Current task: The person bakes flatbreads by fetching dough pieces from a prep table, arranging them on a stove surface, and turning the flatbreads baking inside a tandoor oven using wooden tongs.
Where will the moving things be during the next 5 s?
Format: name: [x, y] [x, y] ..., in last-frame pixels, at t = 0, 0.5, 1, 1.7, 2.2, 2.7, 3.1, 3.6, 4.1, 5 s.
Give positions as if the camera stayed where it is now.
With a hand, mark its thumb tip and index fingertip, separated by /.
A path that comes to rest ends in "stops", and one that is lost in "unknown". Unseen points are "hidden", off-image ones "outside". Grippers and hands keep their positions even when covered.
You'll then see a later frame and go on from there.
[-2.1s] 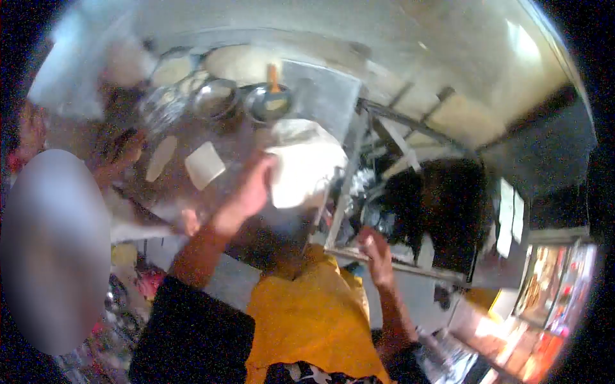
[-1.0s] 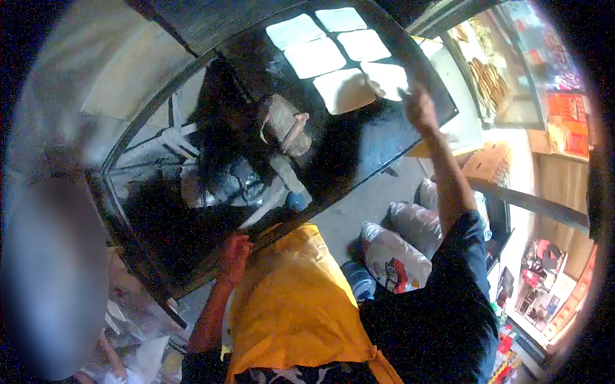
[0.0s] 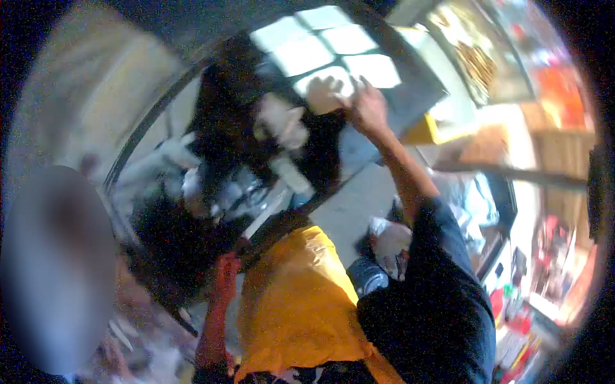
square raw dough piece: [127, 323] [127, 323] [130, 315] [149, 320] [280, 302] [365, 116] [361, 116] [361, 118] [367, 107] [370, 116]
left hand: [235, 264]/[236, 258] [142, 324]/[142, 321] [142, 323]/[140, 322] [128, 329]/[125, 318] [249, 295]/[259, 277] [276, 229]/[276, 219] [277, 239]/[275, 232] [273, 247]/[271, 239] [269, 251]/[267, 244] [275, 296]/[266, 302]
right hand: [340, 96]/[353, 77] [270, 293]/[272, 281] [278, 290]/[283, 283] [185, 329]/[185, 315] [304, 286]/[298, 274] [376, 124]/[380, 108] [360, 107]/[369, 87] [356, 95]/[360, 77] [347, 134]/[355, 108] [305, 346]/[307, 346]

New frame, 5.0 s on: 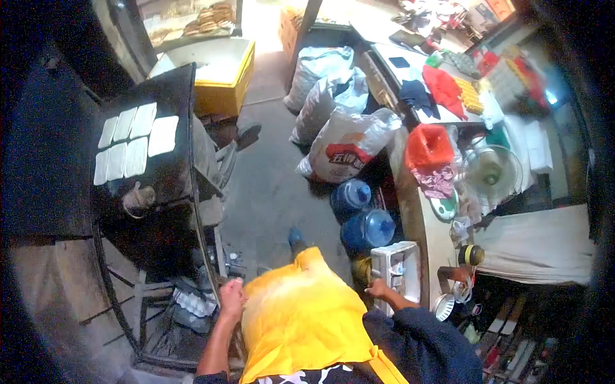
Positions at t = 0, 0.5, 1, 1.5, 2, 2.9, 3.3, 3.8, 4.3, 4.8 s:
left hand: [243, 281]/[244, 292] [348, 301]/[310, 215] unknown
right hand: [366, 291]/[370, 288] [500, 179]/[508, 167] unknown

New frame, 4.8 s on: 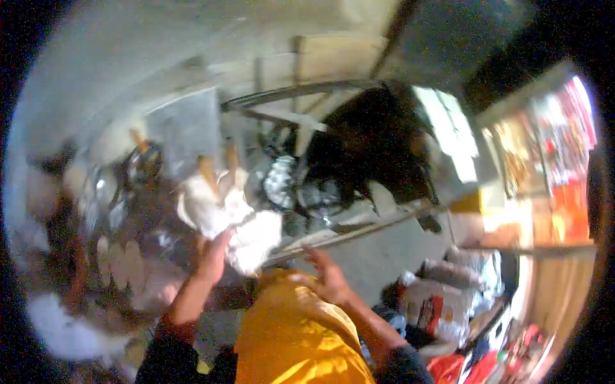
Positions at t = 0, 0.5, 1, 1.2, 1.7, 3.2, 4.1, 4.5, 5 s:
white cloth: [231, 219] [460, 276] [513, 329] [519, 324] [544, 262] [541, 252] [538, 240] [559, 291] [506, 288]
wooden tongs: [219, 175] [438, 280] [487, 328] [498, 319] [531, 259] [533, 249] [541, 265] [564, 296] [514, 305]
left hand: [231, 233]/[230, 220] [397, 265]/[397, 254] [467, 322]/[479, 320] [475, 323]/[489, 314] [518, 258]/[516, 256] [526, 248]/[522, 245] [517, 230]/[517, 227] [550, 282]/[552, 277] [479, 278]/[481, 272]
right hand: [299, 281]/[309, 251] [396, 315]/[420, 286] [469, 325]/[468, 315] [480, 321]/[479, 310] [515, 266]/[513, 257] [522, 253]/[519, 249] [534, 263]/[528, 263] [571, 293]/[571, 283] [497, 315]/[501, 308]

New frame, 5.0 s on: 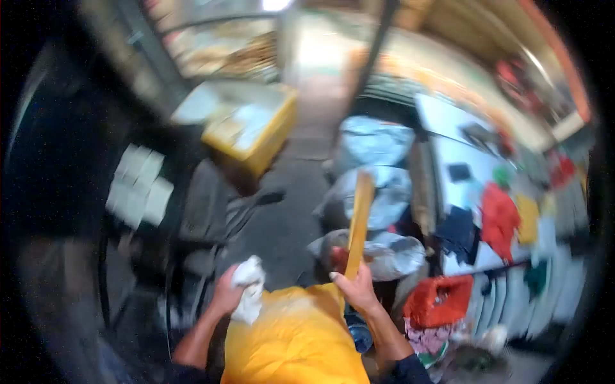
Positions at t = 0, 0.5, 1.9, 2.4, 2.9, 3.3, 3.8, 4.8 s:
white cloth: [248, 287] [189, 346] hidden hidden hidden hidden hidden outside
wooden tongs: [358, 228] [282, 299] [185, 263] [171, 289] [150, 288] [148, 290] [163, 248] [201, 181]
black sliding griddle lid with handle: [135, 202] [135, 202] [146, 205] [146, 214] [138, 273] [135, 294] stops
left hand: [246, 283]/[246, 269] [187, 341]/[179, 337] [128, 246]/[125, 239] [129, 253]/[129, 254] [128, 309]/[129, 311] [131, 338]/[134, 343] [161, 363]/[163, 366] [224, 317]/[226, 316]
right hand: [337, 281]/[341, 257] [288, 319]/[296, 305] [195, 283]/[198, 259] [176, 313]/[180, 292] [157, 308]/[160, 289] [154, 306]/[159, 289] [173, 265]/[175, 242] [214, 184]/[210, 168]

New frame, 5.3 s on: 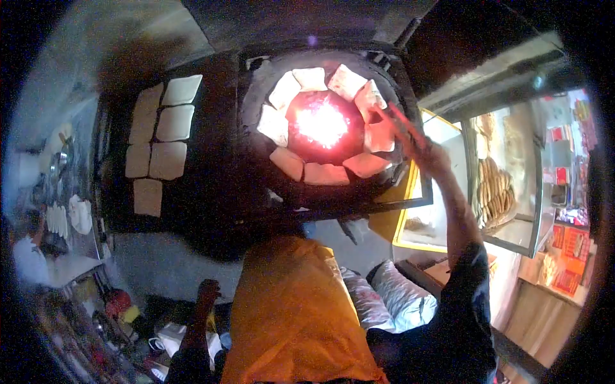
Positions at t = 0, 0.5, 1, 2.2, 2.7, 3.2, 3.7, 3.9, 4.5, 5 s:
wooden tongs: [404, 132] [388, 117] [277, 202] [353, 179] [398, 130] [395, 114] [314, 199] [252, 220] [282, 213] [308, 205]
browned square flatbread: [370, 99] [373, 100] [251, 160] [203, 171] [203, 171] [203, 171] [203, 171] [204, 171] [279, 168] [318, 175]
browned square flatbread: [326, 175] [326, 175] [326, 175] [323, 173] [374, 107] [371, 103] stops
left hand: [216, 286]/[216, 285] [226, 319]/[228, 319] [195, 275]/[201, 278] [256, 307]/[255, 303] [251, 293]/[251, 288] [243, 302]/[242, 296] [227, 284]/[229, 280] [210, 282]/[209, 276] [183, 272]/[187, 270] [210, 275]/[211, 272]
right hand: [410, 151]/[415, 142] [395, 131]/[389, 112] [287, 225]/[291, 215] [379, 190]/[373, 193] [408, 143]/[406, 141] [404, 131]/[405, 124] [344, 217]/[341, 211] [273, 248]/[275, 242] [283, 244]/[286, 241] [295, 220]/[302, 216]

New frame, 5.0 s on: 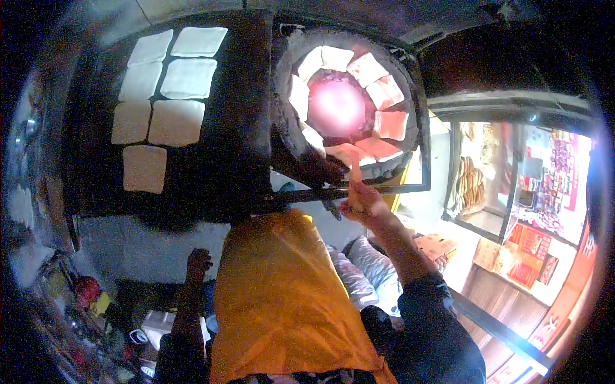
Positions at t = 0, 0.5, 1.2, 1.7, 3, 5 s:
wooden tongs: [356, 184] [373, 187] [396, 231] [403, 246] [385, 61] [345, 281]
left hand: [207, 257]/[208, 253] [202, 256]/[204, 252] [204, 246]/[204, 245] [216, 261]/[214, 257] [239, 296]/[233, 290] [81, 163]/[76, 156]
right hand: [346, 198]/[345, 194] [386, 219]/[374, 216] [345, 284]/[346, 279] [392, 258]/[394, 258] [393, 70]/[394, 61] [350, 290]/[349, 294]

